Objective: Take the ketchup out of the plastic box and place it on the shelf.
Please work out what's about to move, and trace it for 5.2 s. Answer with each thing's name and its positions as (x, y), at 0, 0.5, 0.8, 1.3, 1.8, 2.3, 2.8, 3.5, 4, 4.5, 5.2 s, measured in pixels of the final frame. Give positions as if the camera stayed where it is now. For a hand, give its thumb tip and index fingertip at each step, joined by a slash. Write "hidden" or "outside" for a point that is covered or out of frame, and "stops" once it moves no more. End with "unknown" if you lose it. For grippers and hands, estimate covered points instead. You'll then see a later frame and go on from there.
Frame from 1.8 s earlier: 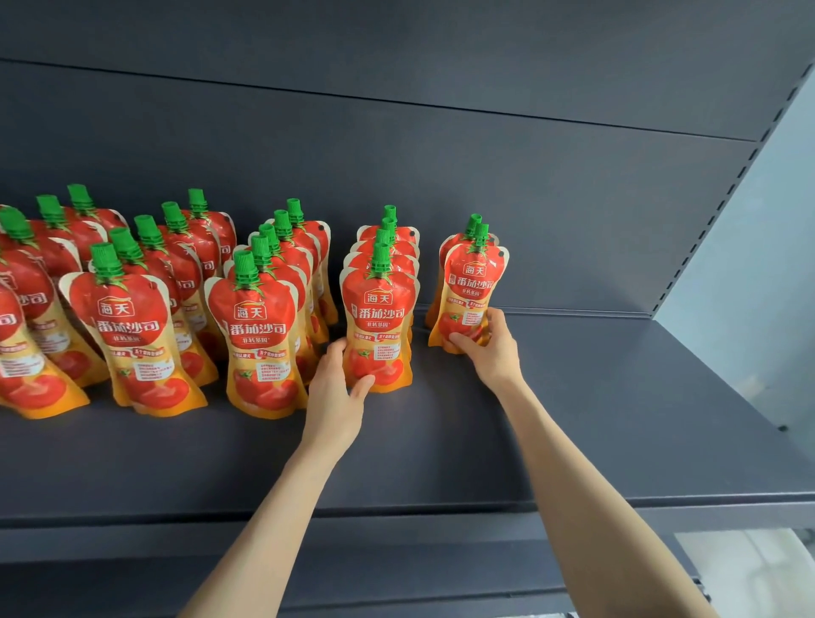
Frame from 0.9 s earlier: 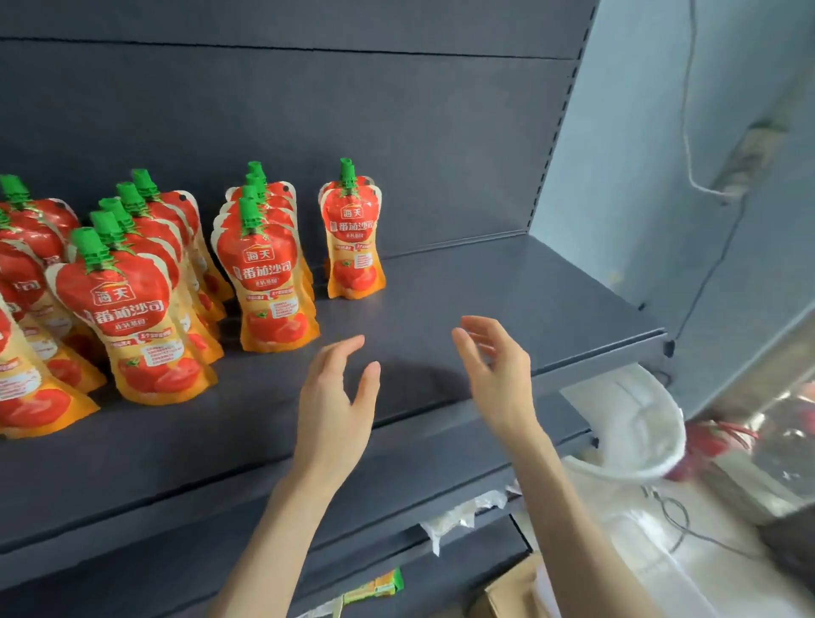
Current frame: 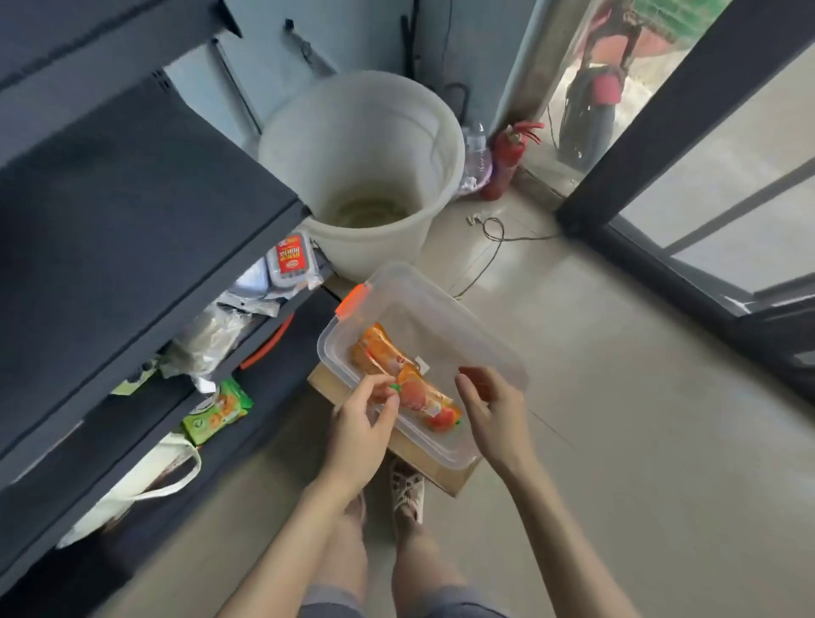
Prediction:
ketchup pouch with green cap: (428, 401) (428, 401) (428, 401) (427, 383) (435, 362) (354, 394) outside hidden hidden outside outside
ketchup pouch with green cap: (367, 361) (367, 361) (367, 361) (382, 365) (387, 340) (296, 406) outside hidden hidden hidden hidden
left hand: (397, 395)/(402, 383) (410, 375)/(407, 367) (414, 382)/(409, 369) (393, 366)/(389, 359) (396, 328)/(386, 339) (286, 381)/(318, 374) outside unknown
right hand: (458, 372)/(454, 368) (439, 387)/(440, 386) (417, 396)/(427, 393) (430, 376)/(435, 389) (441, 352)/(434, 362) (347, 384)/(354, 361) outside unknown

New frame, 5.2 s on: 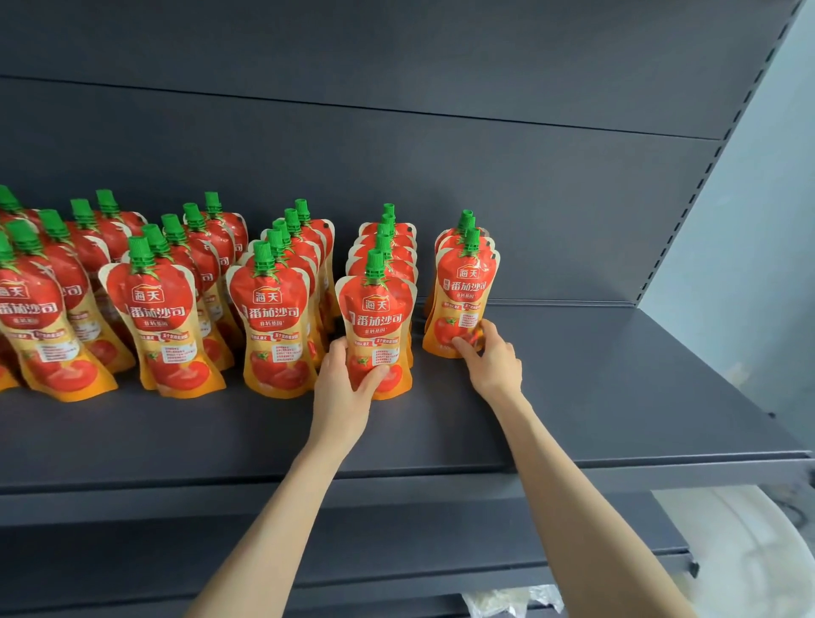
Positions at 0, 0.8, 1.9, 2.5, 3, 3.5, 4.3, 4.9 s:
ketchup pouch with green cap: (461, 301) (458, 276) stops
ketchup pouch with green cap: (376, 333) (369, 315) stops
left hand: (387, 360)/(358, 335) (387, 423)/(375, 393) outside outside outside outside outside outside
right hand: (455, 332)/(475, 319) (499, 398)/(501, 391) outside outside outside outside outside outside

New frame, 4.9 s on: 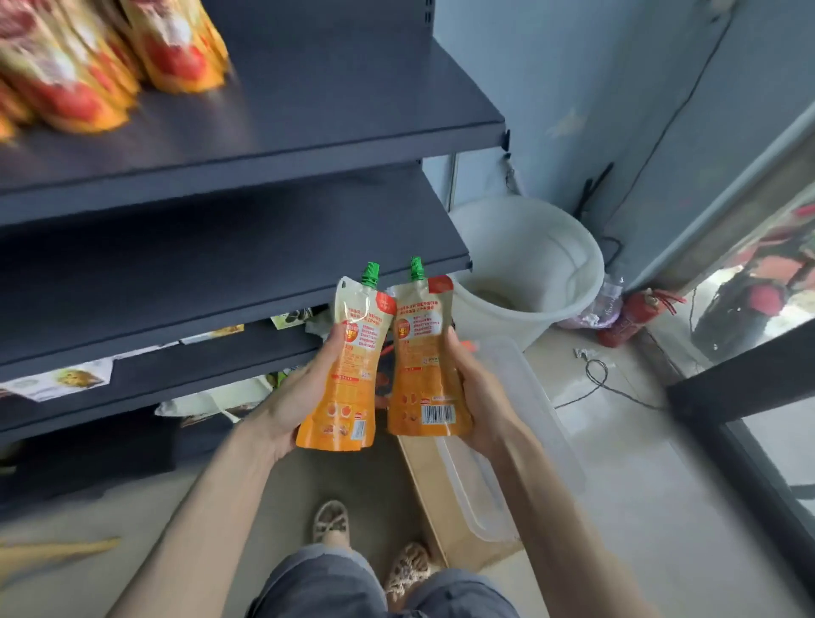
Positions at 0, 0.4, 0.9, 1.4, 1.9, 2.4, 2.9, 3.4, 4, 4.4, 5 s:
ketchup pouch with green cap: (53, 70) (53, 70) (53, 70) (53, 70) (53, 70) (53, 70) (53, 70) (53, 70) (61, 53) (59, 53) (52, 51)
ketchup pouch with green cap: (425, 357) (328, 280) (168, 140) (130, 54) (150, 31) (159, 25) outside stops
ketchup pouch with green cap: (349, 366) (255, 297) (49, 143) (1, 66) (9, 58) (21, 65) (47, 67) (103, 56) (153, 41) (158, 40) (160, 40)
left hand: (345, 327)/(374, 344) (241, 259)/(291, 284) (28, 91)/(72, 116) outside (22, 67)/outside (37, 88)/outside (52, 102)/(19, 75) (19, 72)/outside (49, 72)/(26, 57) stops
right hand: (444, 329)/(409, 340) (341, 251)/(314, 271) (130, 90)/(170, 125) (110, 19)/(139, 33) (157, 61)/(169, 37) (167, 65)/(188, 48) (128, 63)/(139, 51) (108, 100)/(117, 65) (156, 77)/(185, 55) (162, 75)/(191, 57) (164, 75)/(194, 56)

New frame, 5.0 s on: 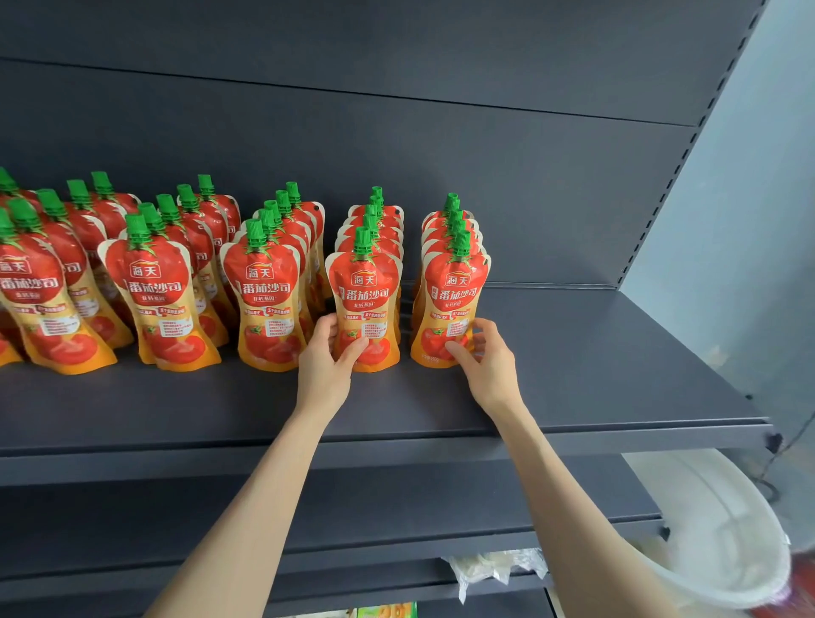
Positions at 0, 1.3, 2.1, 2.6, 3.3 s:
left hand: (366, 332)/(347, 313) (268, 337)/(228, 309) (273, 336)/(251, 315) (270, 337)/(253, 315) (263, 350)/(238, 316)
right hand: (448, 337)/(467, 318) (351, 333)/(401, 304) (347, 334)/(395, 310) (348, 334)/(397, 311) (351, 335)/(402, 311)

